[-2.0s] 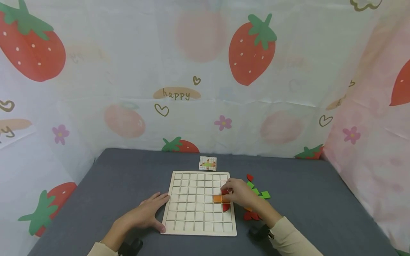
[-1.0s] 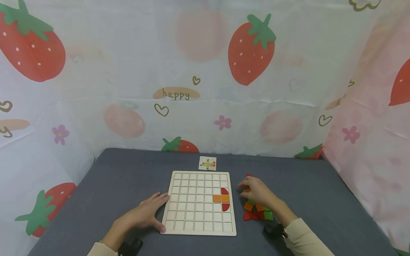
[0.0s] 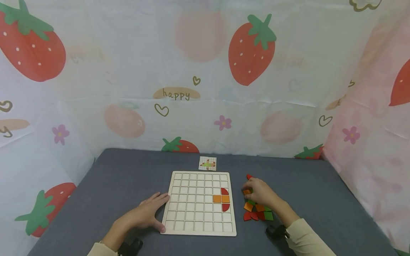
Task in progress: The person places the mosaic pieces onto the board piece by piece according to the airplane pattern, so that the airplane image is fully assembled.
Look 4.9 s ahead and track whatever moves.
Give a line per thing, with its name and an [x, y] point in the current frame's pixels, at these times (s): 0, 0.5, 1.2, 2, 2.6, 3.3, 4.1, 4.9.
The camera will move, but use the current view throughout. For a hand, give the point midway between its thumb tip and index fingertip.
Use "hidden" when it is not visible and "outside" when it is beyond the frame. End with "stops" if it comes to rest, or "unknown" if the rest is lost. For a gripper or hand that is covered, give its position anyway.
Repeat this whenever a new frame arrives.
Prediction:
orange square tile: [247, 191] [247, 191] [247, 192] [243, 194] [235, 196] [224, 202] [218, 203] [217, 205]
right hand: [239, 189] [239, 190] [239, 191] [235, 190] [228, 192] [217, 199] [211, 200] [211, 202]

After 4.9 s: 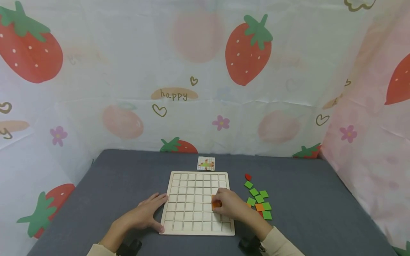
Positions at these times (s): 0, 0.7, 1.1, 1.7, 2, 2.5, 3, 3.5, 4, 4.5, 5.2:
right hand: [210, 202] [211, 199] [219, 194] [240, 186] [247, 185] [253, 188] stops

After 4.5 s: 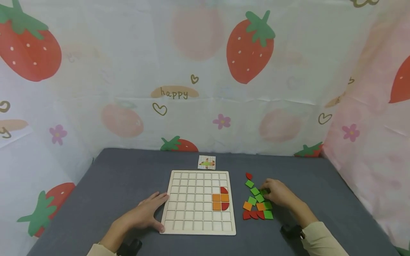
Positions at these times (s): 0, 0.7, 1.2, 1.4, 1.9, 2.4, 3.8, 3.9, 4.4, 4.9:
green square tile: [264, 192] [266, 190] [257, 190] [254, 189] [245, 187] [235, 187] [213, 193] [212, 193] [207, 197] [207, 197]
right hand: [255, 190] [256, 188] [249, 187] [246, 185] [238, 184] [229, 183] [208, 189] [207, 189] [202, 193] [202, 193]

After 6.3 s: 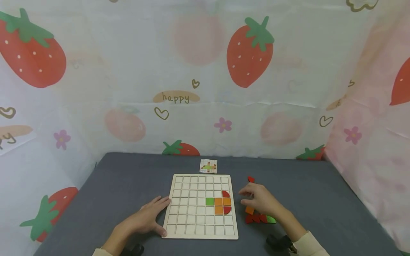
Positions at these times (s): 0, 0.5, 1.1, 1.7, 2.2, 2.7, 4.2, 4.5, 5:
green square tile: hidden hidden [270, 209] [270, 209] [270, 209] [271, 207] [237, 203] [231, 203] [220, 204]
right hand: [235, 193] [252, 198] [259, 204] [260, 205] [260, 205] [260, 204] [230, 198] [224, 198] [213, 199]

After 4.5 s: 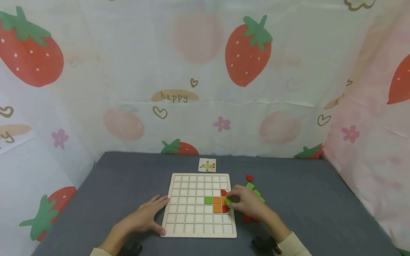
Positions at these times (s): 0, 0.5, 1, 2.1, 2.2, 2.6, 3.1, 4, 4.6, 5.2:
green square tile: [229, 202] [219, 203] [209, 203] [208, 206] stops
right hand: [223, 197] [212, 198] [205, 200] [203, 204] [203, 203] [204, 203] [206, 199] [244, 201] [257, 211] [259, 215]

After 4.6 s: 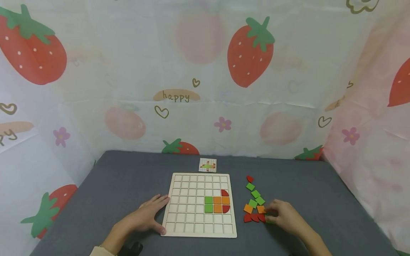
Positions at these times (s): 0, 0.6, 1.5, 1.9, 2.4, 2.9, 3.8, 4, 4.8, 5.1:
green square tile: [270, 219] [269, 219] [269, 219] [269, 219] [269, 219] [272, 218] [250, 204] [243, 201] [222, 194] [214, 195]
right hand: [257, 211] [259, 215] [259, 215] [259, 215] [259, 215] [261, 214] [242, 198] [235, 196] [216, 189] [208, 190]

